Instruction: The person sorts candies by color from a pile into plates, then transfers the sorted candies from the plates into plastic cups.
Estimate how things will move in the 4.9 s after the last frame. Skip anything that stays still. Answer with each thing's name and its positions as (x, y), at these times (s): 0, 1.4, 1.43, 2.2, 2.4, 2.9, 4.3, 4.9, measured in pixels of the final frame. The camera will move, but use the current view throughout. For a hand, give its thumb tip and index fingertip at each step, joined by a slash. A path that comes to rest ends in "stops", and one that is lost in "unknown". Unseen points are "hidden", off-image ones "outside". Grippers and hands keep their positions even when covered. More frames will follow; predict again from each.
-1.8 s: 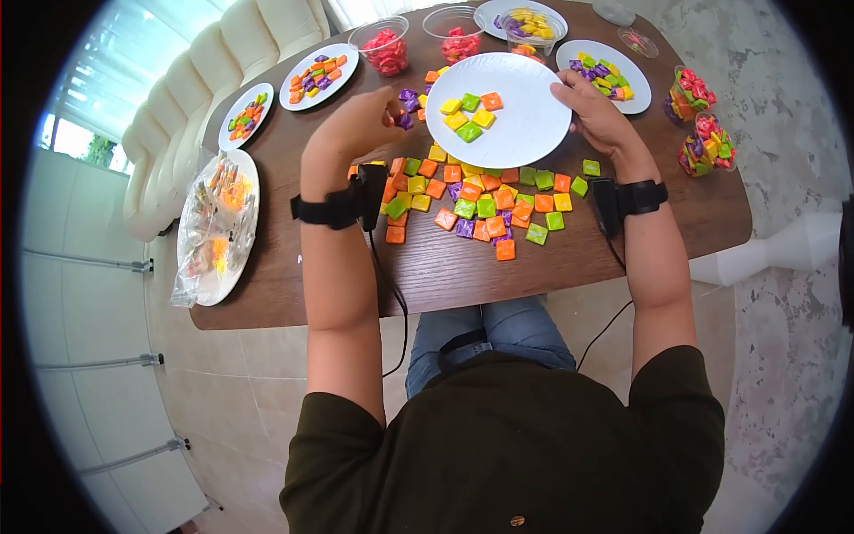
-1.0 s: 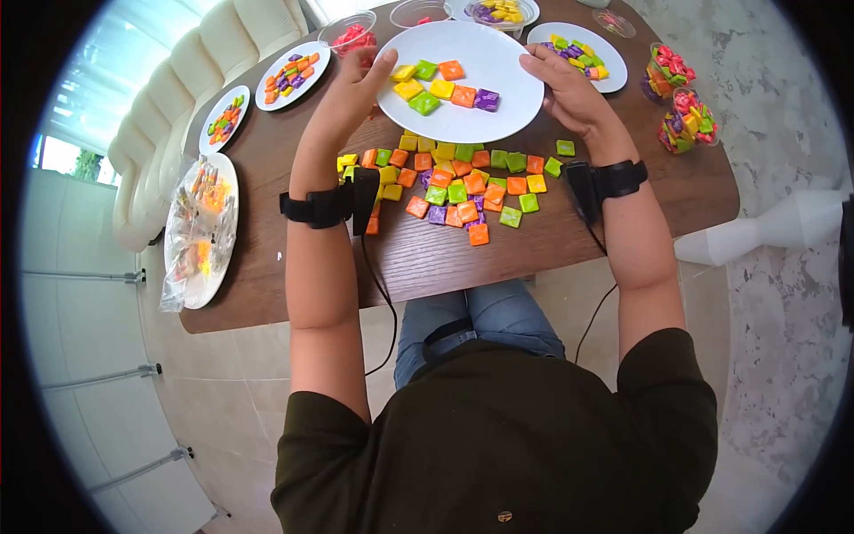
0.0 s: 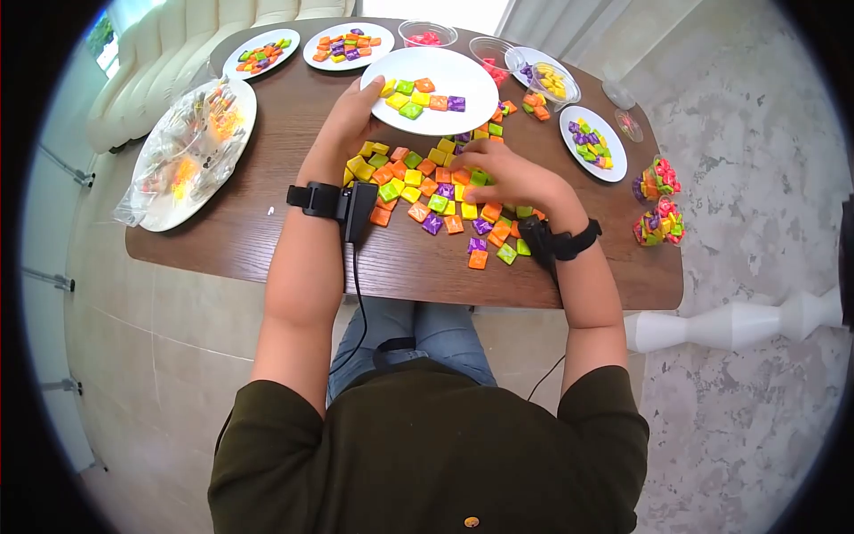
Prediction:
white plate with candies: (430, 91) (475, 137) (474, 136) (443, 107) (427, 93) (428, 94) (446, 119) (424, 101)
purple square candy: (456, 104) (481, 161) (482, 160) (461, 125) (448, 106) (451, 110) (469, 140) (446, 117)
orange square candy: (438, 103) (466, 154) (465, 153) (442, 121) (430, 105) (433, 107) (452, 135) (429, 114)
few orange, yellow and green candies: hidden (490, 112) (491, 111) (458, 100) (443, 84) (446, 86) (464, 110) (443, 93)
left hand: (380, 78)/(388, 78) (428, 107)/(431, 109) (428, 106)/(430, 108) (396, 88)/(399, 88) (376, 76)/(383, 78) (380, 79)/(387, 80) (407, 94)/(410, 93) (383, 84)/(389, 83)
right hand: (472, 206)/(453, 169) (490, 115)/(488, 104) (493, 115)/(491, 104) (513, 120)/(511, 103) (509, 199)/(505, 158) (496, 181)/(490, 156) (454, 87)/(446, 72) (509, 195)/(507, 175)

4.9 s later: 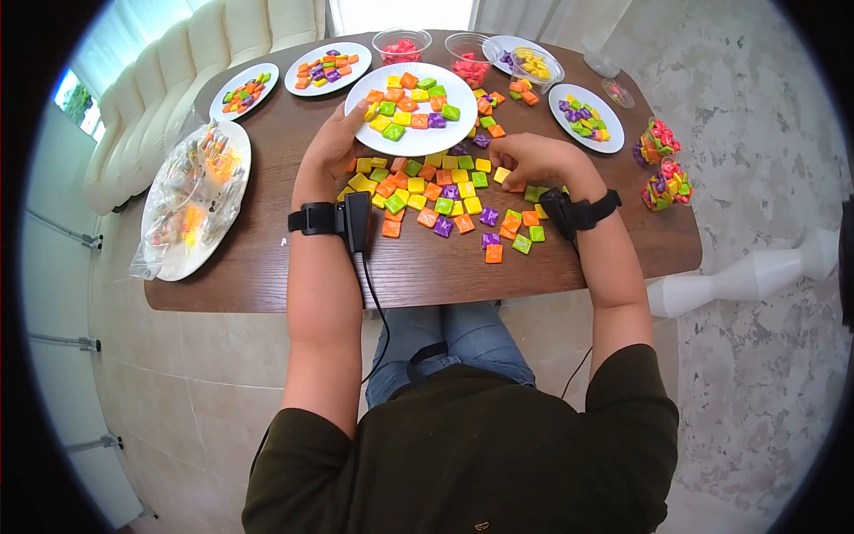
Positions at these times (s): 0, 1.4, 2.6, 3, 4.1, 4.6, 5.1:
white plate with candies: (411, 109) (307, 133) (300, 140) stops
handful of mostly green and yellow candies: hidden hidden hidden hidden (425, 136) (451, 146) (423, 138)
left hand: (368, 100)/(373, 97) (189, 148)/(188, 145) (303, 87)/(298, 82) (405, 193)/(408, 152) (425, 112)/(429, 108) (437, 125)/(454, 129) (424, 120)/(440, 117)
right hand: (512, 185)/(506, 166) (348, 113)/(348, 121) (501, 135)/(501, 121) (566, 209)/(561, 175) (474, 174)/(461, 154) (476, 140)/(468, 118) (500, 167)/(491, 148)

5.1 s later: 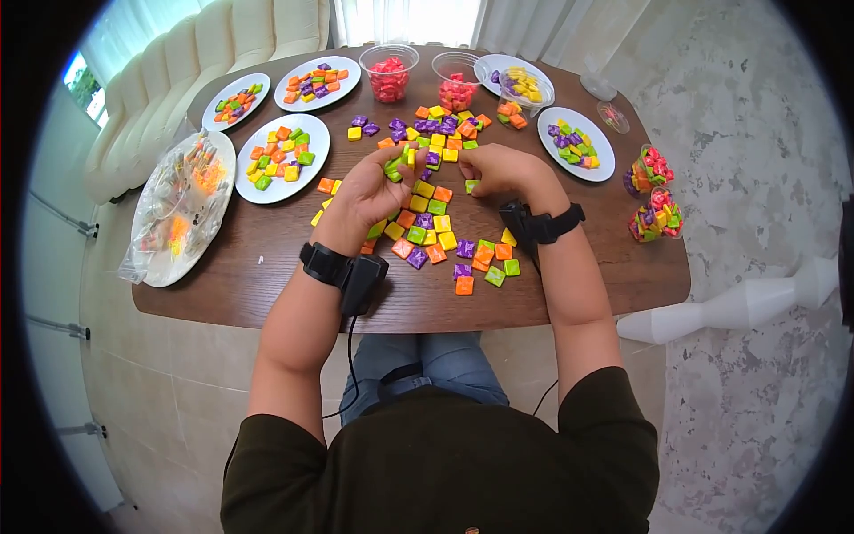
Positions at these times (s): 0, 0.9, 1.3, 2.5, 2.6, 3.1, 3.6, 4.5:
handful of mostly green and yellow candies: (399, 164) (415, 174) (414, 169) (412, 164) (418, 167) (393, 143) (430, 163) (523, 93)
left hand: (400, 145)/(417, 143) (405, 148)/(429, 153) (399, 143)/(419, 146) (396, 140)/(420, 140) (402, 143)/(428, 143) (383, 126)/(394, 121) (427, 147)/(430, 123) (293, 105)/(297, 95)
right hand: (479, 196)/(471, 174) (473, 193)/(472, 174) (448, 160)/(453, 140) (460, 163)/(447, 144) (448, 163)/(434, 138) (431, 119)/(415, 125) (429, 129)/(415, 134) (514, 80)/(515, 78)

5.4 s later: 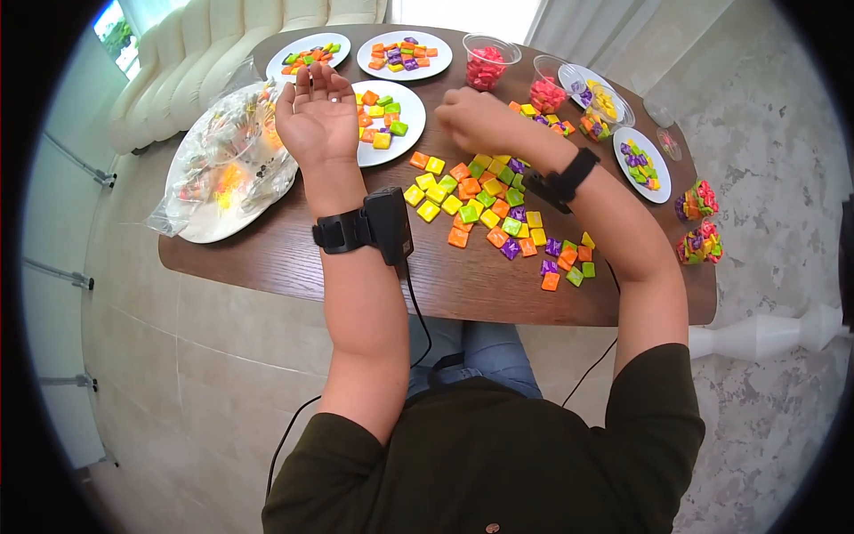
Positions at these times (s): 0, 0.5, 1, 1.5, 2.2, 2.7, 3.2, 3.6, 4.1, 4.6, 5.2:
handful of mixed-color candies: hidden hidden hidden hidden (521, 144) (503, 138) (507, 144) (526, 158) (529, 164) (521, 157) (538, 132)
left hand: (291, 82)/(304, 71) (418, 69)/(423, 70) (569, 274)/(589, 255) (562, 253)/(584, 246) (526, 126)/(534, 126) (511, 128)/(514, 118) (511, 127)/(517, 122) (530, 136)/(541, 141) (529, 135)/(541, 145) (517, 129)/(533, 138) (547, 126)/(542, 113)
right hand: (458, 137)/(445, 128) (479, 190)/(470, 182) (602, 213)/(597, 187) (606, 251)/(603, 220) (566, 158)/(569, 143) (559, 168)/(558, 150) (587, 172)/(587, 155) (573, 166)/(577, 146) (560, 162)/(562, 150) (562, 162)/(566, 149) (558, 117)/(522, 138)

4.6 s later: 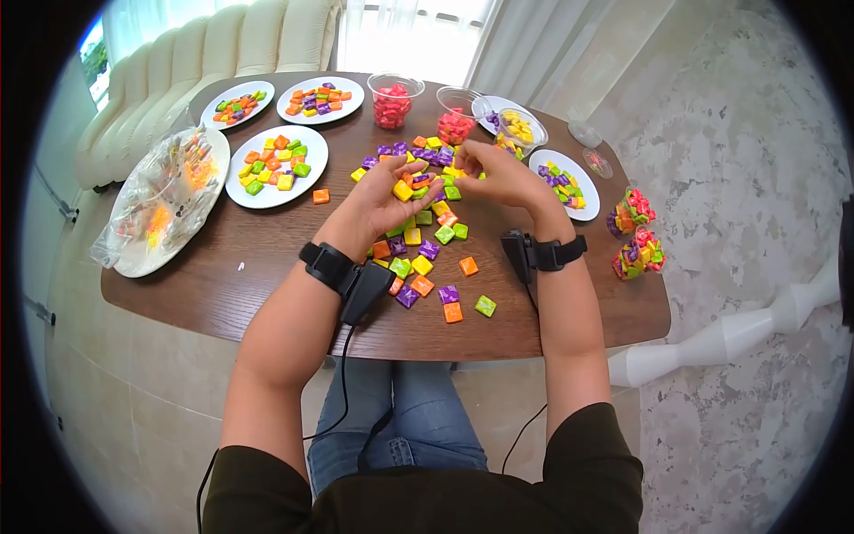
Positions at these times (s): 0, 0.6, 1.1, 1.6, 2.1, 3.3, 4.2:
handful of mixed-color candies: (412, 186) (421, 155) (434, 177) (537, 105) (519, 130) stops
left hand: (408, 157)/(427, 166) (430, 147)/(427, 136) (427, 129)/(438, 111) (401, 131)/(402, 130) (401, 136)/(396, 131) (401, 195)/(390, 179) (393, 219)/(384, 209)
right hand: (457, 185)/(462, 172) (445, 138)/(409, 165) (438, 153)/(428, 159) (526, 106)/(531, 104) (509, 106)/(514, 93) (459, 172)/(454, 167) (480, 155)/(476, 153)

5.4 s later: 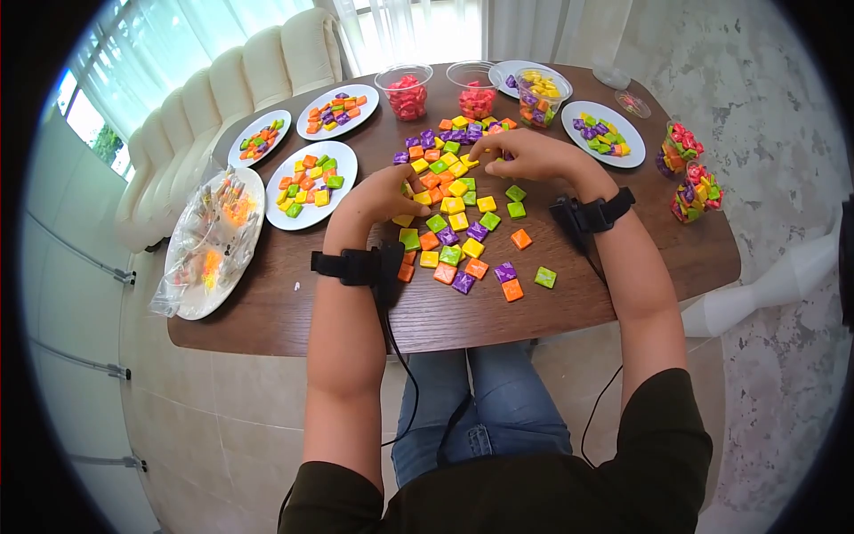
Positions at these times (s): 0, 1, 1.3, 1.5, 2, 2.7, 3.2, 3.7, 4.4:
orange square candy: (358, 202) (358, 202) (358, 202) (358, 202) (358, 202) (358, 202) (358, 202) (372, 181) hidden
few green, purple and yellow candies: hidden (525, 148) (516, 175) (514, 184) (510, 143) (388, 124) (323, 121) (331, 112) (331, 112)
left hand: (427, 213)/(414, 192) (435, 178)/(427, 167) (425, 196)/(421, 178) (431, 192)/(427, 174) (397, 125)/(402, 133) (305, 161)/(283, 166) (305, 154)/(288, 144) (362, 207)/(369, 182) (360, 189)/(362, 190)
right hand: (494, 172)/(474, 159) (510, 145)/(502, 144) (523, 200)/(514, 184) (523, 201)/(517, 186) (502, 145)/(503, 140) (327, 154)/(330, 148) (327, 135)/(331, 128) (418, 170)/(408, 161) (497, 120)/(493, 124)

